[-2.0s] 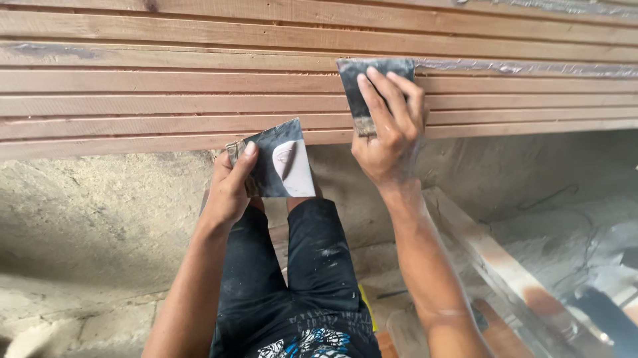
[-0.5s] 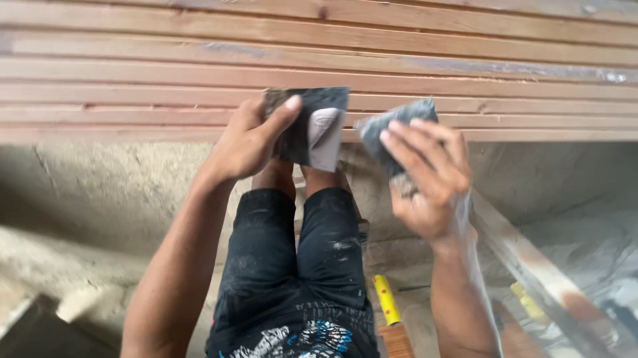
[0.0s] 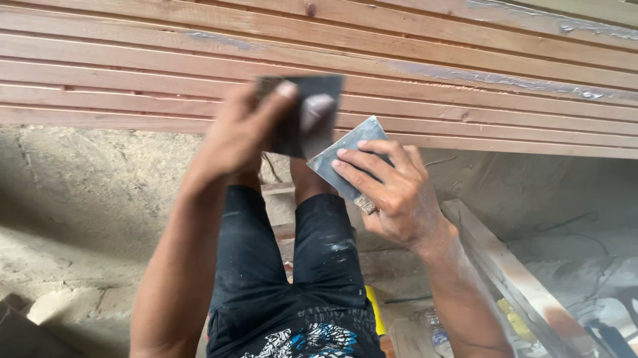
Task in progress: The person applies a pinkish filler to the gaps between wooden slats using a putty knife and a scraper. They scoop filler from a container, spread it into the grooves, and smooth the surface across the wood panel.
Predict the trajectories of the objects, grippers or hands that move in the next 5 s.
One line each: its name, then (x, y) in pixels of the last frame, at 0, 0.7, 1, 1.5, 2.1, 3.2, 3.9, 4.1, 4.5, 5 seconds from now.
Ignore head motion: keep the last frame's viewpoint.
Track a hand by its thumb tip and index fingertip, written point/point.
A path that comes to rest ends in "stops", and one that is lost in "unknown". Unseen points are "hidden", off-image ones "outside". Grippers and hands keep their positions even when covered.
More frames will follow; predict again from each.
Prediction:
dark metal scraper with a blob of pink filler: (299, 113) (209, 105) (207, 104) (198, 110) (167, 119) (72, 110) (23, 107) (37, 126) outside outside
worn gray metal putty knife: (354, 161) (393, 89) (379, 84) (345, 90) (300, 81) (177, 70) (128, 82) (97, 140) (50, 154) (87, 61)
left hand: (288, 90)/(298, 103) (182, 88)/(200, 108) (181, 85)/(194, 109) (173, 92)/(174, 120) (139, 108)/(145, 135) (38, 96)/(45, 127) outside/(20, 116) (5, 111)/(38, 134) outside outside
right hand: (362, 192)/(338, 162) (385, 106)/(382, 71) (375, 105)/(370, 65) (339, 99)/(333, 63) (295, 104)/(284, 64) (188, 101)/(152, 48) (141, 112)/(102, 63) (117, 182)/(63, 146) (64, 193)/(16, 152) (96, 85)/(61, 42)

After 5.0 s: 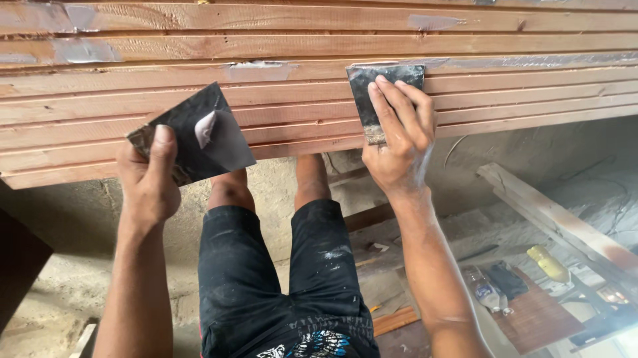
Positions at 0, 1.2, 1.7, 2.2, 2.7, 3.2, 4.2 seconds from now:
dark metal scraper with a blob of pink filler: (195, 137) (122, 152) (115, 144) (131, 164) (82, 154) (85, 156) outside
worn gray metal putty knife: (385, 97) (258, 104) (249, 129) (270, 129) (273, 72) (249, 74) (117, 107)
left hand: (164, 133)/(180, 156) (83, 143)/(114, 165) (73, 135)/(111, 150) (68, 154)/(119, 157) (28, 146)/(74, 138) (36, 149)/(80, 157) outside
right hand: (374, 116)/(374, 85) (270, 140)/(237, 92) (259, 163)/(234, 118) (288, 160)/(249, 122) (297, 85)/(261, 56) (267, 83)/(234, 57) (129, 142)/(75, 88)

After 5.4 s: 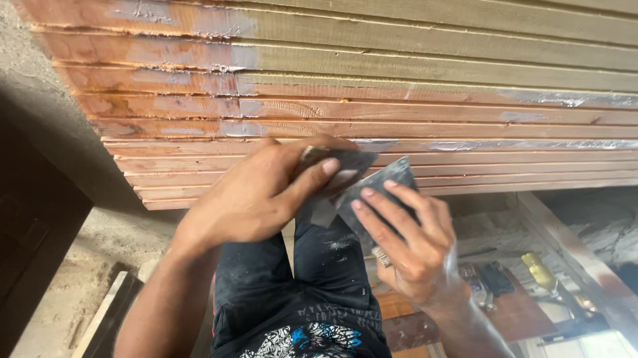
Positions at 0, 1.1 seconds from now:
dark metal scraper with a blob of pink filler: (337, 171) (251, 141)
worn gray metal putty knife: (379, 204) (377, 164)
left hand: (325, 163)/(326, 168) (221, 134)/(245, 126)
right hand: (381, 239)/(360, 203) (366, 202)/(363, 162)

